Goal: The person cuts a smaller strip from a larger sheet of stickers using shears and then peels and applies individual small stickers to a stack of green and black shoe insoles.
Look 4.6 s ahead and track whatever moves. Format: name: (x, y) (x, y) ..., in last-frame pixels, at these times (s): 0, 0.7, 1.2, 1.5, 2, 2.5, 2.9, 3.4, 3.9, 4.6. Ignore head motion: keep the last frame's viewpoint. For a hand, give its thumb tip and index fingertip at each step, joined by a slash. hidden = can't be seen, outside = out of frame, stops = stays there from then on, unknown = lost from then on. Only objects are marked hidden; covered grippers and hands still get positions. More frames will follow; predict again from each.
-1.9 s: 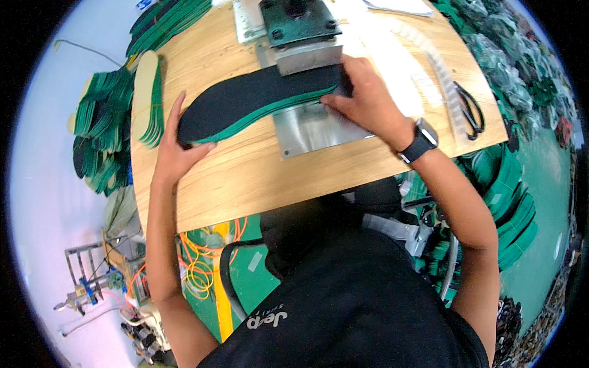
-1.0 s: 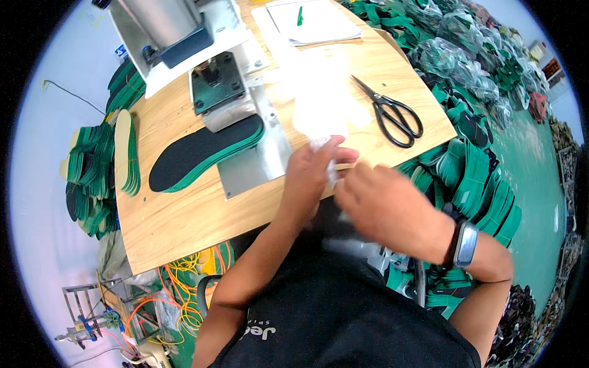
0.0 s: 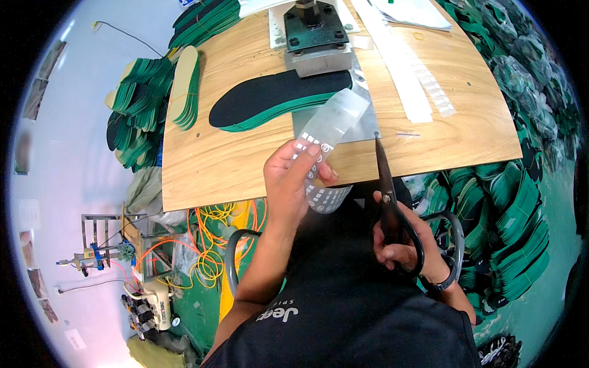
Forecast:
stack of black and green insoles: (276, 97) (276, 97) (276, 97) (276, 97) (276, 97) (276, 97) (277, 93) (291, 93) (290, 93) (288, 97)
clear strip of white logo stickers: (315, 170) (330, 180) (333, 194) (333, 178) (361, 179) (331, 157) (326, 123) (339, 126) (338, 124) (339, 129)
black shears: (388, 202) (373, 216) (375, 218) (472, 167) (464, 94) stops
left hand: (313, 146)/(319, 150) (339, 176)/(341, 177) (347, 193)/(345, 199) (330, 169)/(334, 160) (352, 172)/(378, 152) (310, 146)/(327, 131) (272, 81)/(269, 60) (293, 107)/(287, 71) stops
right hand: (383, 257)/(378, 197) (381, 272)/(361, 202) (376, 271)/(365, 212) (453, 186)/(469, 156) (407, 164)/(404, 134) (340, 155)/(337, 167) (327, 104)/(325, 120) (340, 92)/(335, 108) stops

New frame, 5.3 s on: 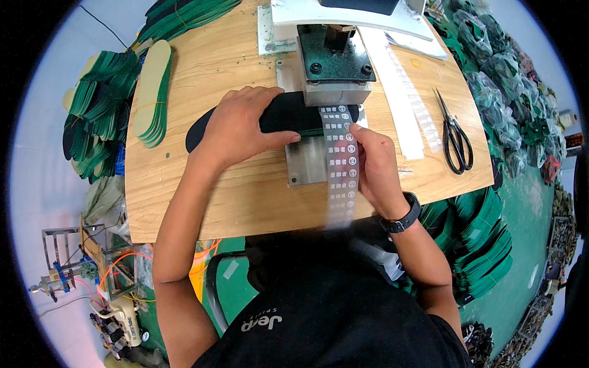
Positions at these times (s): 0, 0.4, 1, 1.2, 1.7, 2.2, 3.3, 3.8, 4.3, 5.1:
clear strip of white logo stickers: (341, 166) (345, 164) (338, 166) (360, 168) (340, 164) (339, 167) (342, 167) (340, 169) (354, 166) (338, 166)
left hand: (292, 137)/(277, 92) (288, 134)/(278, 92) (285, 129)/(284, 93) (266, 114)/(266, 101) (254, 113)/(251, 113) (266, 120)/(262, 107) (249, 105)/(253, 95) (263, 116)/(262, 100) (277, 127)/(270, 98) (251, 108)/(253, 106)
right hand: (354, 125)/(345, 142) (349, 132)/(344, 147) (347, 136)/(342, 153) (378, 138)/(366, 147) (347, 132)/(342, 144) (344, 131)/(340, 147) (347, 131)/(342, 143) (345, 130)/(339, 144) (364, 133)/(355, 144) (342, 128)/(337, 148)

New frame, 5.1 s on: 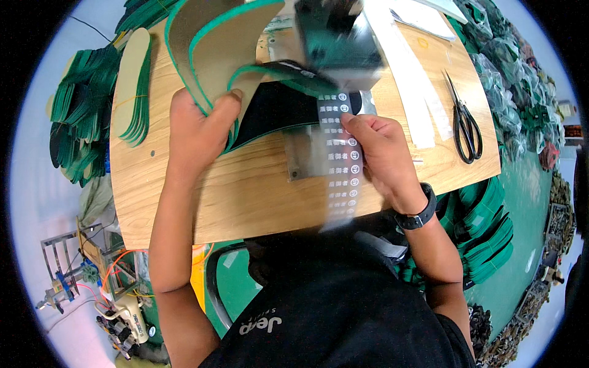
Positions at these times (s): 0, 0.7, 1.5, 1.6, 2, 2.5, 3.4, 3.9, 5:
stack of black and green insoles: (262, 103) (269, 101) (274, 99) (278, 100) (281, 97) (280, 95) (244, 100) (252, 102) (242, 105)
clear strip of white logo stickers: (342, 156) (362, 169) (337, 164) (336, 170) (341, 164) (343, 168) (337, 162) stops
left hand: (239, 94)/(241, 92) (255, 105)/(255, 78) (259, 113)/(253, 81) (273, 123)/(264, 69) (277, 129)/(263, 66) (282, 126)/(272, 67) (224, 92)/(226, 84) (235, 98)/(231, 91) (225, 92)/(223, 86)
right hand: (346, 113)/(341, 136) (378, 115)/(363, 130) (347, 116)/(345, 144) (349, 116)/(346, 146) (350, 124)/(343, 150) (348, 127)/(342, 150) (341, 110)/(337, 134) (343, 113)/(338, 141) (339, 116)/(337, 141)

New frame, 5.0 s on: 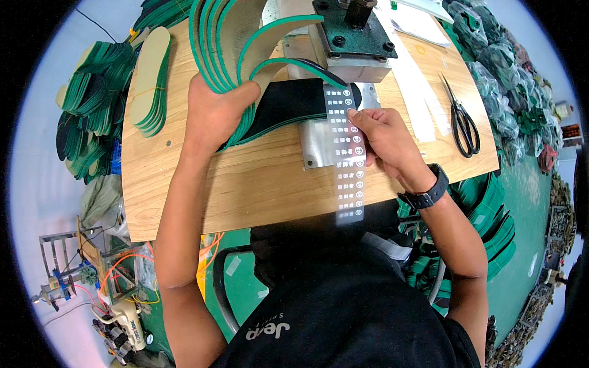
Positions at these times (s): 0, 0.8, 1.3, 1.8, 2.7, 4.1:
stack of black and green insoles: (265, 97) (289, 94) (267, 96) (268, 96) (292, 93) (283, 89)
clear strip of white logo stickers: (348, 155) (349, 154) (346, 154) (346, 154) (366, 147) (348, 151)
left hand: (251, 83)/(248, 79) (289, 114)/(281, 67) (254, 87)/(252, 73) (254, 88)/(251, 77) (285, 117)/(274, 60) (278, 111)/(262, 70)
right hand: (349, 112)/(348, 135) (354, 115)/(350, 137) (347, 113)/(351, 138) (344, 112)/(349, 138) (376, 117)/(369, 134) (344, 116)/(354, 141)

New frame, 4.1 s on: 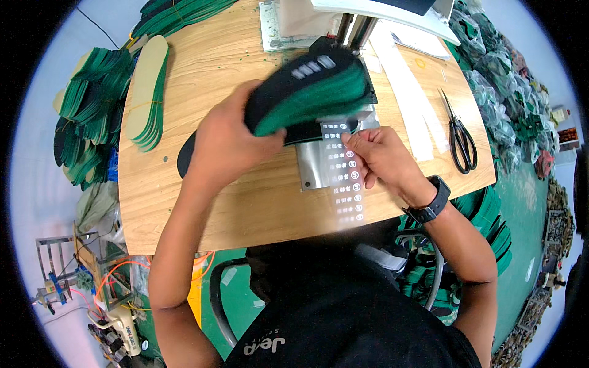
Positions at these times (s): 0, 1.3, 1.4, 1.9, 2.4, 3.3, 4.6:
stack of black and green insoles: (281, 109) (255, 111) (256, 110) (257, 109) (257, 107) (258, 131) (506, 109)
clear strip of white logo stickers: (345, 170) (341, 162) (342, 163) (338, 165) (338, 162) (398, 150) (398, 150)
left hand: (276, 132)/(260, 87) (246, 108)/(240, 89) (247, 109)/(239, 91) (247, 111)/(240, 94) (245, 111)/(236, 94) (234, 141)/(225, 71) (163, 94)/(145, 80)
right hand: (342, 135)/(351, 161) (345, 135)/(354, 162) (345, 136)/(354, 162) (348, 136)/(354, 163) (348, 142)/(353, 164) (415, 121)/(414, 120) (506, 116)/(519, 110)

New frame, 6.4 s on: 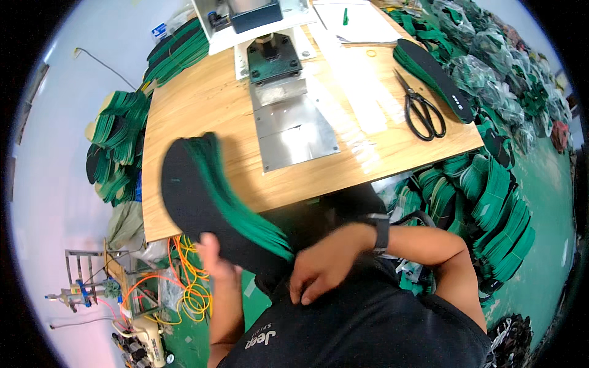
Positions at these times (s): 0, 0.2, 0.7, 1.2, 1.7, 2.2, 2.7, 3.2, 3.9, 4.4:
stack of black and green insoles with tan undersides: (212, 210) (152, 209) (253, 175) (258, 175) (249, 175) (249, 180) (244, 178) (248, 179) (254, 177) (252, 175)
yellow rubber band: hidden hidden (244, 153) (293, 133) (313, 122) (307, 124) (309, 127) (313, 128) (324, 117) (321, 132)
left hand: (209, 236)/(198, 206) (147, 242)/(158, 204) (206, 205)/(162, 153) (216, 208)/(197, 169) (213, 211)/(180, 179) (220, 212)/(191, 179) (219, 212)/(193, 178) (224, 212)/(200, 176) (201, 179)/(191, 159) (218, 217)/(204, 164)
right hand: (307, 303)/(296, 304) (299, 247)/(270, 224) (257, 209)/(237, 167) (286, 196)/(277, 147) (290, 185)/(286, 126) (297, 184)/(289, 138) (296, 186)/(288, 132) (302, 180)/(292, 138) (302, 142)/(307, 123) (315, 183)/(305, 134)

